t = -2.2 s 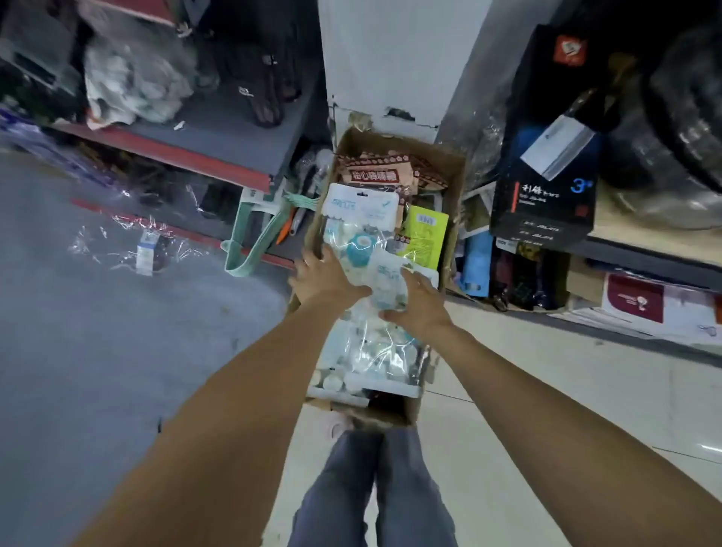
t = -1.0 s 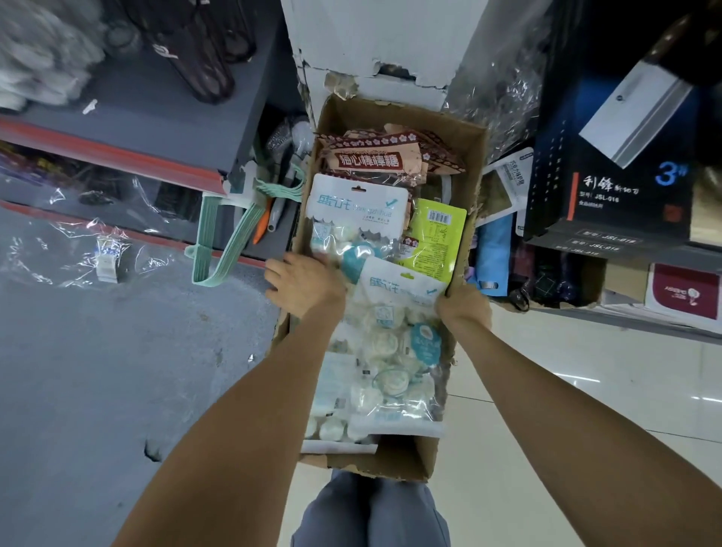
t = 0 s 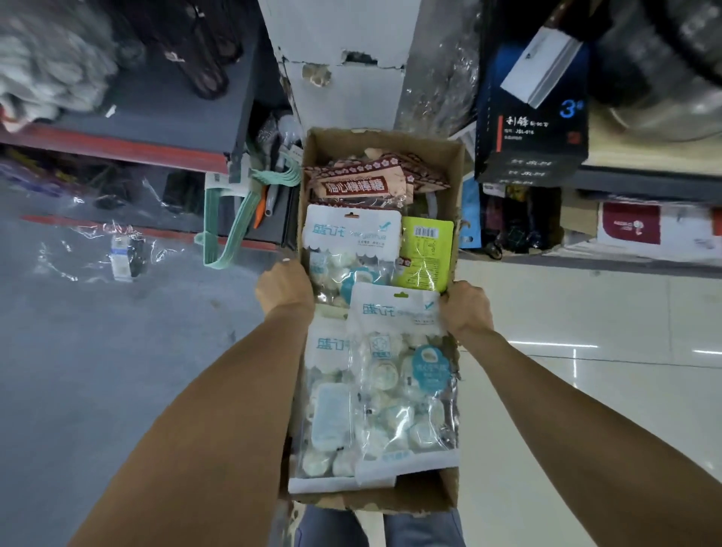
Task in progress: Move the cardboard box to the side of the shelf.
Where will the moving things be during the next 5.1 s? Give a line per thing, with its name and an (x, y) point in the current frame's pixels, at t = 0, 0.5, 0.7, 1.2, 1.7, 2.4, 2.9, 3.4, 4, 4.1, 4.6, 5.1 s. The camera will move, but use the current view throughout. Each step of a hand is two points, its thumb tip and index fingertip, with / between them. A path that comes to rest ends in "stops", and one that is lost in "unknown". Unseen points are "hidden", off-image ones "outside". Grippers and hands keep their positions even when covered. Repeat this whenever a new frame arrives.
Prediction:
cardboard box: (378, 316) (383, 470) outside outside outside hidden hidden outside outside outside hidden outside
left hand: (287, 273)/(283, 276) (267, 422)/(264, 407) (310, 487)/(306, 457) outside outside unknown
right hand: (448, 292)/(452, 298) (515, 496)/(505, 483) outside outside unknown

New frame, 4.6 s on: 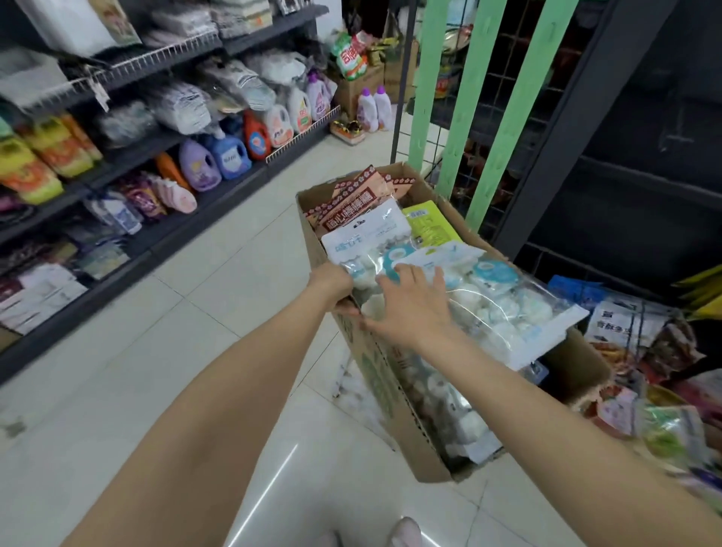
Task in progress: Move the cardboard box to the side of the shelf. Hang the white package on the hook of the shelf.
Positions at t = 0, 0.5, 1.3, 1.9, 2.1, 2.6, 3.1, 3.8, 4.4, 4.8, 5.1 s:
cardboard box: (434, 321) (444, 319) (438, 298) (412, 292) stops
white and blue candy package: (496, 299) (496, 299) (496, 299) (542, 234) (543, 229) (642, 188) outside outside outside outside outside
left hand: (349, 286)/(352, 288) (384, 307)/(392, 313) (424, 274)/(419, 294) (456, 227)/(427, 227) (450, 228)/(438, 231) (600, 120)/(601, 122) outside outside outside outside outside
right hand: (354, 316)/(379, 275) (414, 344)/(397, 295) (457, 296)/(458, 264) (508, 238)/(511, 223) (509, 236)/(514, 218) (618, 137)/(675, 95) outside outside outside outside outside

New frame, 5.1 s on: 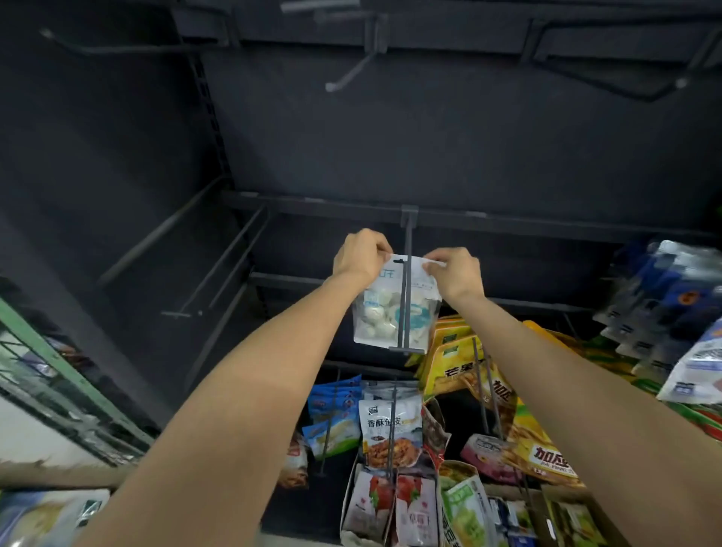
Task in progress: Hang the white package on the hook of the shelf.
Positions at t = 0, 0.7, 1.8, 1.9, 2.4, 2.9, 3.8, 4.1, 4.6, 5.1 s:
white and blue candy package: (397, 305) (399, 294) (400, 279) stops
white and blue candy package: hidden hidden outside outside outside (153, 433) (353, 385) (380, 392) (383, 385) (385, 377)
left hand: (384, 252)/(392, 255) (363, 240)/(376, 232) outside outside outside (102, 366)/(126, 370) (342, 355)/(321, 365) (371, 362)/(359, 366) (377, 345)/(375, 352) (380, 325)/(378, 327)
right hand: (428, 259)/(422, 261) (430, 239)/(415, 231) outside outside outside (136, 369)/(171, 354) (367, 357)/(363, 360) (414, 364)/(417, 367) (409, 343)/(404, 343) (413, 326)/(407, 326)

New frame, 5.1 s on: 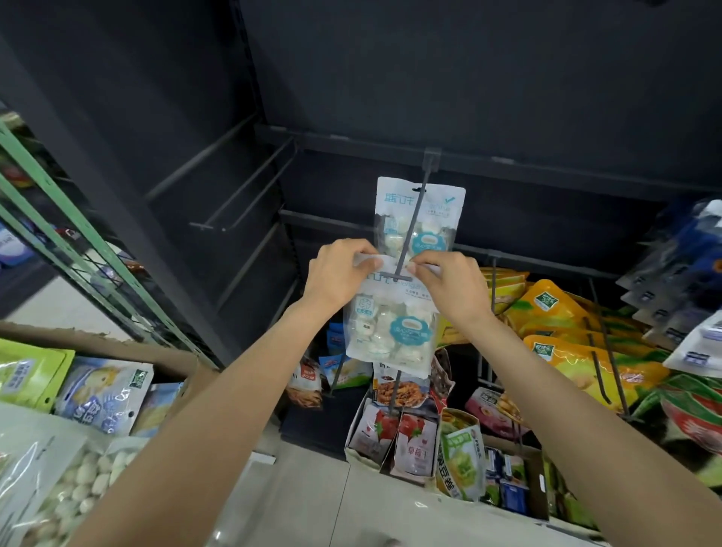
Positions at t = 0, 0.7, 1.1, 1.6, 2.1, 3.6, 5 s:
white and blue candy package: (393, 318) (406, 256) stops
white and blue candy package: outside outside outside outside outside outside (392, 334)
white HaoShida candy package: (51, 479) (51, 479) (51, 479) (51, 479) (35, 481) (35, 469) (35, 469)
left hand: (381, 258)/(380, 260) (391, 198)/(394, 193) (304, 219)/(315, 212) outside outside outside (380, 283)/(377, 294)
right hand: (412, 262)/(408, 262) (438, 203)/(428, 196) (343, 208)/(321, 209) (18, 434)/(20, 379) (12, 422)/(17, 429) outside (410, 292)/(407, 294)

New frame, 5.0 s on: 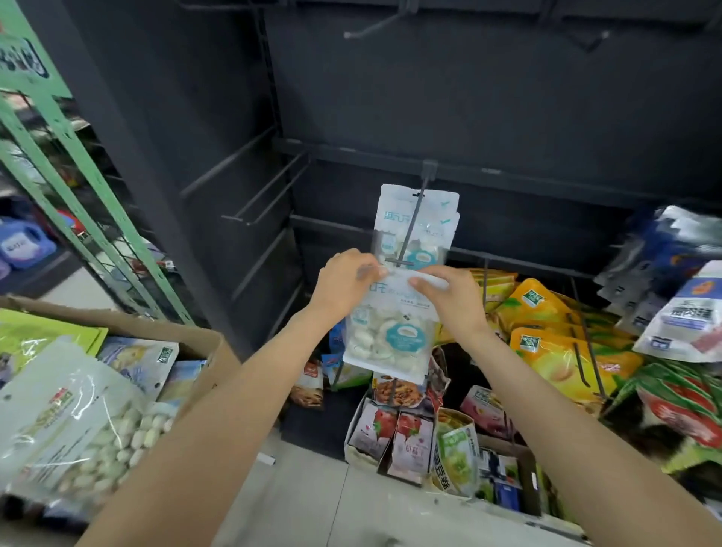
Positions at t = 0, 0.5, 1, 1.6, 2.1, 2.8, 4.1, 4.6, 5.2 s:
white and blue candy package: (393, 325) (396, 307) (406, 275) (411, 255) stops
white HaoShida candy package: (73, 429) (73, 429) (73, 429) (73, 429) (96, 438) (115, 315) (390, 331) (393, 318) (393, 316)
left hand: (384, 269)/(382, 279) (383, 250)/(388, 249) (397, 207)/(399, 210) (229, 253)/(237, 252) outside (19, 235)/(44, 239) (388, 271)/(389, 277) (389, 266)/(390, 268) (385, 264)/(390, 263)
right hand: (410, 276)/(408, 279) (420, 255)/(417, 257) (435, 216)/(424, 213) (247, 250)/(234, 253) (35, 391)/(88, 329) (86, 253)/(74, 258) (411, 278)/(408, 283) (415, 271)/(411, 275) (418, 267)/(415, 269)

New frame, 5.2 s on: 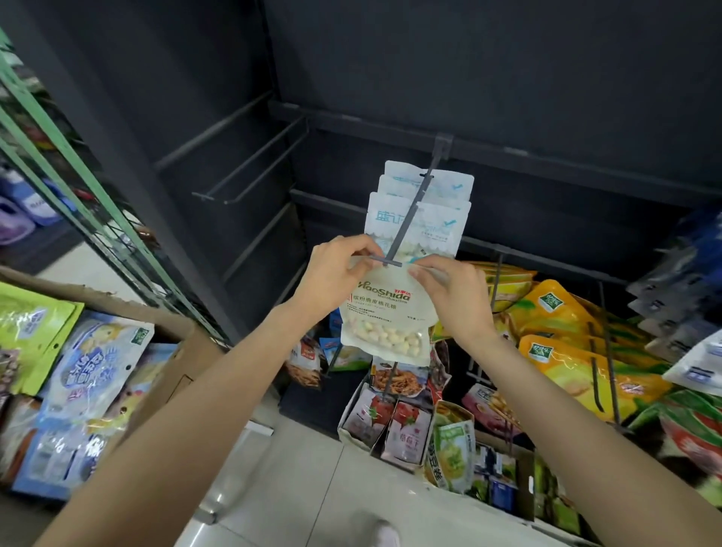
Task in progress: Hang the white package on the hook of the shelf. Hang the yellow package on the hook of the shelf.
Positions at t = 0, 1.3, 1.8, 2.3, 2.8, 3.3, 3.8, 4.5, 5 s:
white HaoShida candy package: (389, 310) (401, 278) (415, 284) stops
yellow cartoon candy package: (32, 330) (32, 330) (32, 330) (32, 330) (32, 330) (40, 333) (51, 336) (52, 243) (155, 112)
left hand: (374, 259)/(380, 258) (384, 197)/(387, 189) (178, 260)/(189, 258) (60, 370)/(14, 329) (15, 370)/(32, 359) outside/(5, 379) outside outside outside
right hand: (413, 264)/(410, 266) (436, 197)/(427, 187) (190, 255)/(177, 259) (74, 388)/(94, 327) (96, 390)/(126, 336) (59, 338)/(72, 350) (10, 307)/(19, 329) outside outside

